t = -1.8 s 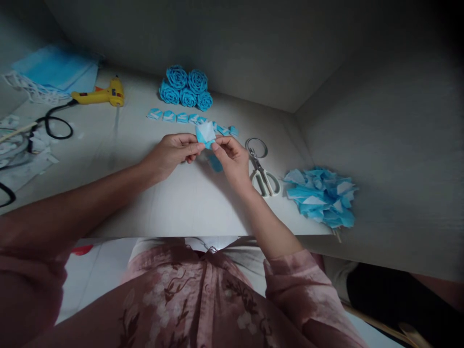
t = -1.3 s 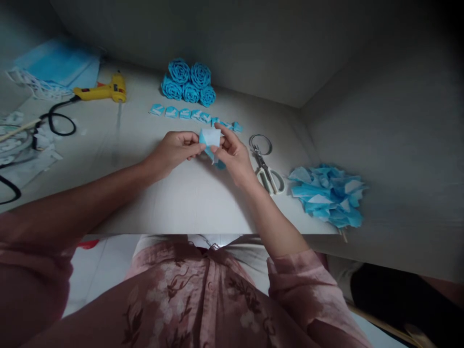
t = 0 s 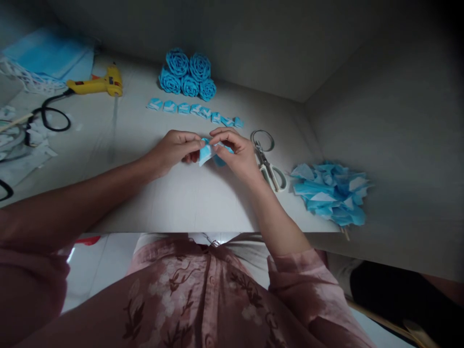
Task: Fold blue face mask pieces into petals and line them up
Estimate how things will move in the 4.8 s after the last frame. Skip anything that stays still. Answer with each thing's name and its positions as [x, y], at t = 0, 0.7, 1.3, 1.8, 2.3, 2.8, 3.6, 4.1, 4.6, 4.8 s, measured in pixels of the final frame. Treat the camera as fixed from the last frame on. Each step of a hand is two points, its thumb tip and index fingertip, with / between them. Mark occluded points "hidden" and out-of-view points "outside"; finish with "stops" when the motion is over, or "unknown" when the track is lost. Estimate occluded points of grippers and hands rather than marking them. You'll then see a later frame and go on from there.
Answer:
blue and white face mask piece: [206, 152] [208, 149] [206, 146] [205, 150] [209, 148] [211, 144] [209, 148] [211, 144] [212, 146] [209, 138]
left hand: [208, 145]/[200, 154] [205, 144]/[199, 152] [209, 140]/[197, 151] [205, 140]/[202, 147] [203, 127]/[204, 140] [210, 143]/[201, 149] [209, 141]/[201, 148] [211, 143]/[199, 150] [212, 145]/[202, 150] [207, 139]/[198, 145]
right hand: [209, 145]/[209, 146] [220, 129]/[210, 134] [206, 140]/[213, 153] [199, 146]/[207, 155] [203, 144]/[219, 155] [209, 139]/[217, 150] [200, 148]/[213, 154] [206, 138]/[217, 153] [203, 142]/[218, 153] [224, 125]/[218, 128]

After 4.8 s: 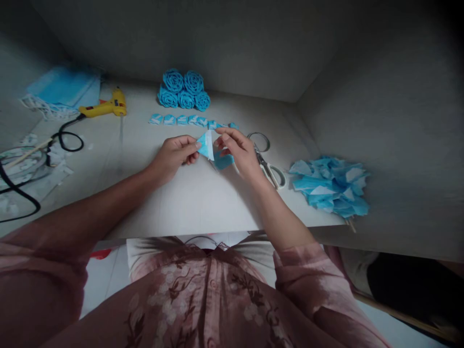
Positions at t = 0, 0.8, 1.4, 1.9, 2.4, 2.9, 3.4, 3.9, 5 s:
blue and white face mask piece: [207, 145] [205, 143] [208, 146] [206, 147] [208, 153] [206, 154] [207, 152] [206, 150] [207, 155]
left hand: [206, 146]/[197, 152] [207, 146]/[198, 153] [208, 145]/[203, 151] [208, 154]/[202, 154] [208, 159]/[202, 160] [207, 157]/[201, 157] [211, 154]/[203, 154] [209, 154]/[201, 154] [210, 158]/[202, 158]
right hand: [219, 132]/[214, 136] [203, 148]/[209, 151] [203, 149]/[205, 128] [203, 153]/[201, 129] [204, 151]/[206, 149] [209, 148]/[204, 151] [212, 150]/[201, 152] [214, 141]/[205, 137] [207, 147]/[209, 150]

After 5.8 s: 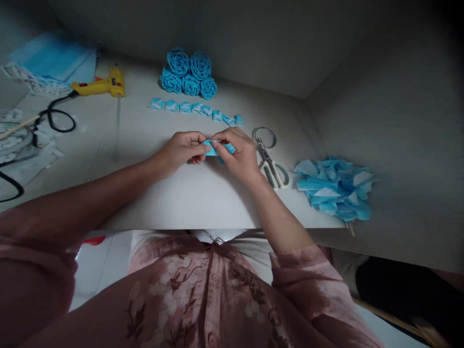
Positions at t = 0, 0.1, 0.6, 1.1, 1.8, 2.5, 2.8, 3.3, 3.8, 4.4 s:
blue and white face mask piece: [210, 149] [210, 147] [211, 144] [209, 139] [211, 138] [208, 138] [212, 144] [216, 153] [218, 156] [219, 159]
left hand: [212, 150]/[205, 150] [212, 149]/[204, 148] [214, 145]/[206, 147] [210, 140]/[203, 141] [208, 136]/[201, 141] [206, 142]/[203, 143] [212, 148]/[207, 147] [219, 157]/[211, 155] [217, 160]/[212, 157] [218, 163]/[213, 162]
right hand: [210, 141]/[208, 144] [213, 142]/[206, 144] [219, 140]/[204, 140] [220, 129]/[212, 116] [215, 131]/[214, 114] [260, 108]/[255, 96] [275, 150]/[269, 148] [272, 154]/[265, 152] [269, 150]/[265, 149] [267, 148]/[261, 149]

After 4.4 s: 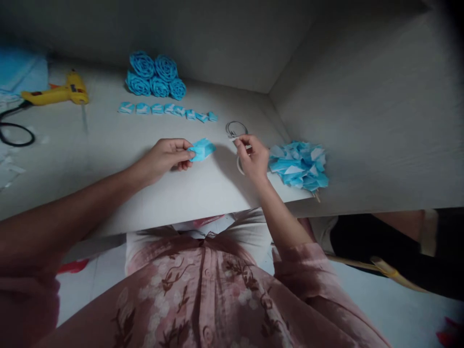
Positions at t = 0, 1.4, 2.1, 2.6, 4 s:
blue and white face mask piece: [196, 153] [196, 155] [196, 156] [191, 142] [192, 147]
right hand: [239, 138]/[234, 140] [205, 155]/[200, 159] [196, 155]/[192, 136] [196, 142]/[192, 126] [233, 108]/[226, 105]

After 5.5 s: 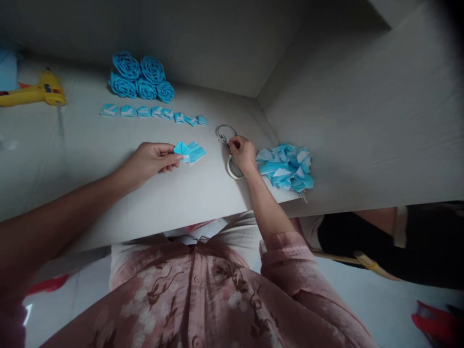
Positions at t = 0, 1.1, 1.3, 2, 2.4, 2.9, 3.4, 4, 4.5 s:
blue and white face mask piece: [182, 152] [182, 161] [182, 163] [181, 162] [179, 160] [178, 157] [177, 150] [176, 141] [182, 149]
left hand: [184, 158]/[178, 163] [191, 166]/[184, 170] [191, 168]/[188, 170] [190, 166]/[186, 169] [186, 161]/[182, 165] [187, 159]/[184, 154] [184, 153]/[176, 156] [182, 152]/[173, 156] [186, 158]/[176, 163]
right hand: [231, 144]/[227, 144] [202, 157]/[195, 156] [200, 158]/[191, 157] [198, 158]/[190, 158] [197, 158]/[184, 157] [191, 152]/[187, 136] [182, 148]/[179, 129] [180, 132]/[176, 125] [178, 140]/[176, 130]

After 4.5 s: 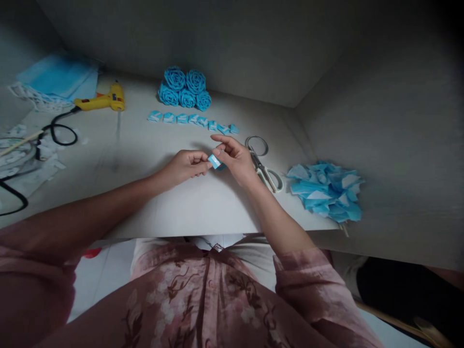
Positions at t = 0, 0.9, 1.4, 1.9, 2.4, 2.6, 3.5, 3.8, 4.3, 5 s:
blue and white face mask piece: [215, 160] [210, 147] [213, 153] [245, 132] stops
blue and white face mask piece: [221, 162] [221, 162] [221, 162] [221, 162] [221, 162] [221, 162] [208, 159] [206, 156] [201, 149] [200, 143]
left hand: [215, 167]/[205, 170] [206, 150]/[200, 157] [211, 157]/[201, 165] [212, 159]/[212, 164] [210, 159]/[212, 164] [199, 147]/[206, 151] [187, 123]/[201, 132] [205, 153]/[207, 136] [200, 147]/[201, 132] [201, 142]/[198, 147]
right hand: [211, 150]/[209, 139] [213, 148]/[211, 135] [209, 157]/[209, 150] [248, 132]/[245, 126] [257, 127]/[248, 117] [252, 128]/[242, 127] [217, 153]/[221, 156] [218, 154]/[218, 156] [204, 149]/[206, 136] [211, 139]/[211, 130]

